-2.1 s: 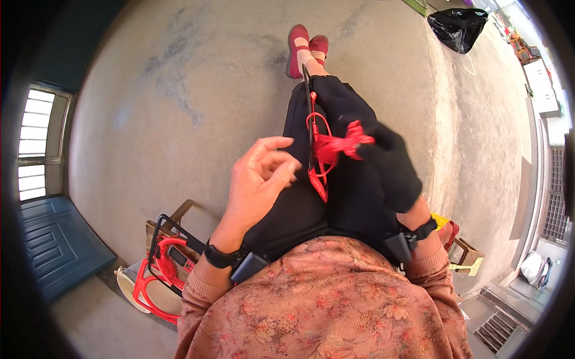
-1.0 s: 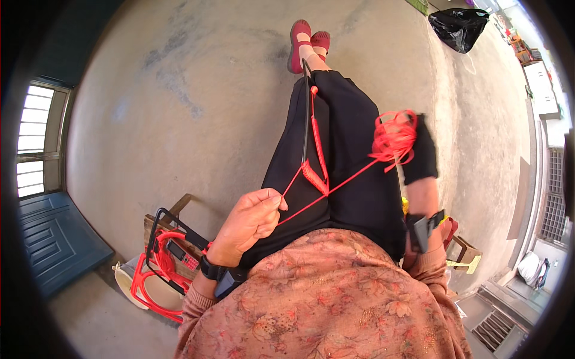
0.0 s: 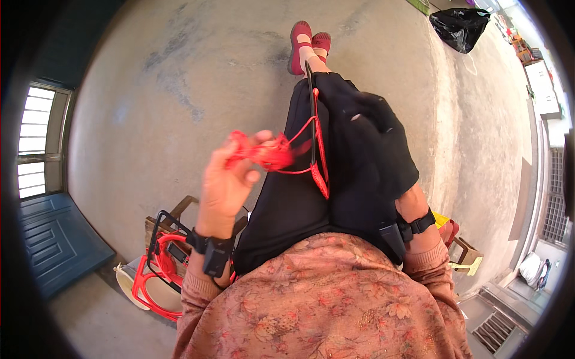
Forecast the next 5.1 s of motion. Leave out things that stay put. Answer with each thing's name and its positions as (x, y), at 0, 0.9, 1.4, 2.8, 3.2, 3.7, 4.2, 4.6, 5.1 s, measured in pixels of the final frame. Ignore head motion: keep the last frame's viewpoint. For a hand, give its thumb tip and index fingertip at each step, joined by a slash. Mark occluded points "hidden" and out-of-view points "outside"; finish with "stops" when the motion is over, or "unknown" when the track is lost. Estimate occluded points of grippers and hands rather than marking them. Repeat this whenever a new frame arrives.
bundle of red plastic cord: (261, 151) (297, 165) (291, 155) (367, 164) (321, 165) (198, 195) (299, 161) (272, 151) (373, 150)
left hand: (227, 141)/(244, 134) (317, 176)/(303, 161) (284, 162)/(285, 153) (248, 204)/(287, 198) (311, 166)/(312, 153) (181, 157)/(208, 155) (315, 178)/(302, 163) (267, 159)/(264, 143) (302, 161)/(310, 136)
right hand: (352, 118)/(354, 97) (370, 210)/(370, 213) (332, 162)/(329, 148) (354, 151)/(353, 143) (327, 151)/(329, 132) (303, 159)/(307, 142) (352, 176)/(351, 173) (343, 158)/(335, 145) (407, 157)/(389, 138)

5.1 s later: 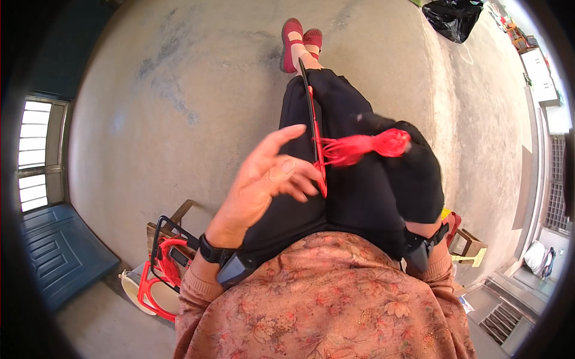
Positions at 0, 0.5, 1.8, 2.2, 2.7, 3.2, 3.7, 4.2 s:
bundle of red plastic cord: (367, 145) (328, 185) (279, 153) (199, 178) (280, 164) (293, 145) (425, 196) (323, 198)
left hand: (293, 160)/(302, 134) (259, 159)/(281, 158) (274, 149)/(283, 145) (185, 159)/(205, 157) (293, 166)/(284, 152) (288, 160)/(294, 139) (252, 139)/(290, 135) (277, 182)/(282, 190)
right hand: (402, 151)/(383, 132) (314, 184)/(315, 159) (336, 136)/(345, 111) (318, 159)/(310, 149) (358, 143)/(349, 135) (328, 159)/(321, 150) (397, 204)/(397, 184) (305, 194)/(307, 168)

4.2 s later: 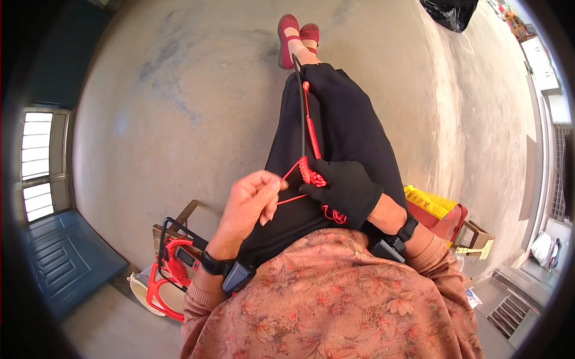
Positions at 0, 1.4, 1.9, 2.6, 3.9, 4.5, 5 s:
bundle of red plastic cord: (325, 193) (331, 194) (400, 147) (314, 161) (207, 189) (242, 144) (349, 142)
left hand: (278, 179)/(283, 186) (290, 187)/(293, 198) (285, 195)/(289, 208) (306, 161)/(308, 149) (208, 174)/(209, 157) (251, 156)/(243, 139) (292, 159)/(295, 137)
right hand: (307, 190)/(308, 164) (306, 174)/(313, 187) (421, 156)/(411, 143) (317, 154)/(317, 132) (345, 144)/(337, 146) (350, 136)/(348, 124) (362, 153)/(363, 131)

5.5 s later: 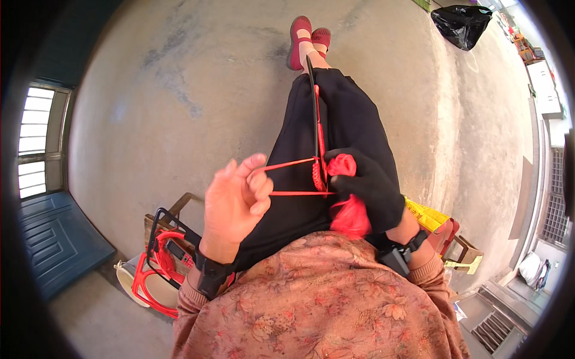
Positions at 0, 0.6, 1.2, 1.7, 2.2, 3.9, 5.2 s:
bundle of red plastic cord: (347, 196) (404, 169) (314, 165) (154, 197) (297, 164) (355, 181) (125, 182)
left hand: (224, 159)/(258, 157) (264, 210)/(279, 220) (302, 159)/(304, 152) (120, 175)/(147, 161) (313, 177)/(299, 154) (270, 212)/(271, 226) (104, 166)/(116, 129)
right hand: (344, 191)/(337, 175) (404, 137)/(400, 121) (336, 149)/(336, 128) (330, 164)/(326, 147) (390, 179)/(388, 171) (366, 182)/(361, 156) (312, 146)/(311, 145)

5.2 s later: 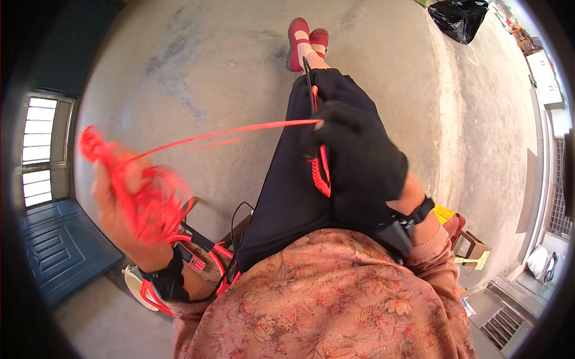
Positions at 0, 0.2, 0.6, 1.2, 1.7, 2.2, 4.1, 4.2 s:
bundle of red plastic cord: (133, 184) (253, 164) (290, 162) (325, 136) (351, 181) (331, 195) (228, 164) (216, 169)
left hand: (112, 169)/(123, 134) (256, 157)/(255, 142) (306, 168)/(298, 151) (295, 152)/(294, 127) (215, 156)/(253, 149) (225, 230)/(235, 231) (201, 152)/(217, 147) (186, 153)/(202, 147)
right hand: (312, 146)/(311, 145) (365, 144)/(354, 161) (382, 181)/(379, 166) (353, 147)/(351, 139) (337, 174)/(339, 165) (307, 195)/(314, 170) (327, 144)/(330, 118) (318, 144)/(321, 117)

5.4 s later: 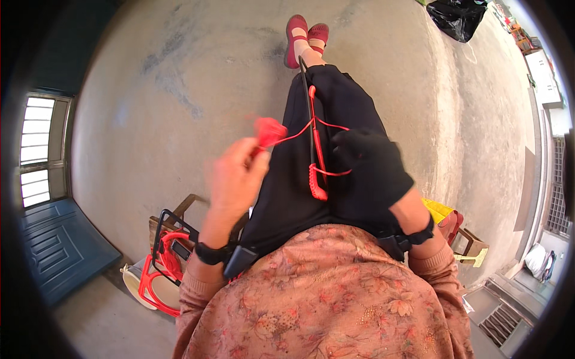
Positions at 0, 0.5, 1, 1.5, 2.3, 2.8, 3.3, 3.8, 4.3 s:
bundle of red plastic cord: (266, 135) (367, 184) (336, 202) (355, 160) (245, 150) (214, 161) (261, 154) (325, 145) (379, 194)
left hand: (266, 153)/(264, 140) (292, 159)/(324, 152) (235, 203)/(251, 202) (224, 167)/(250, 157) (223, 143)/(235, 139) (214, 149)/(222, 143) (264, 155)/(263, 143) (289, 156)/(290, 135) (221, 162)/(257, 157)
right hand: (343, 156)/(341, 140) (392, 177)/(385, 153) (310, 202)/(317, 179) (359, 140)/(353, 137) (340, 140)/(347, 113) (356, 158)/(351, 165) (363, 140)/(360, 135) (348, 152)/(341, 141) (383, 219)/(380, 204)

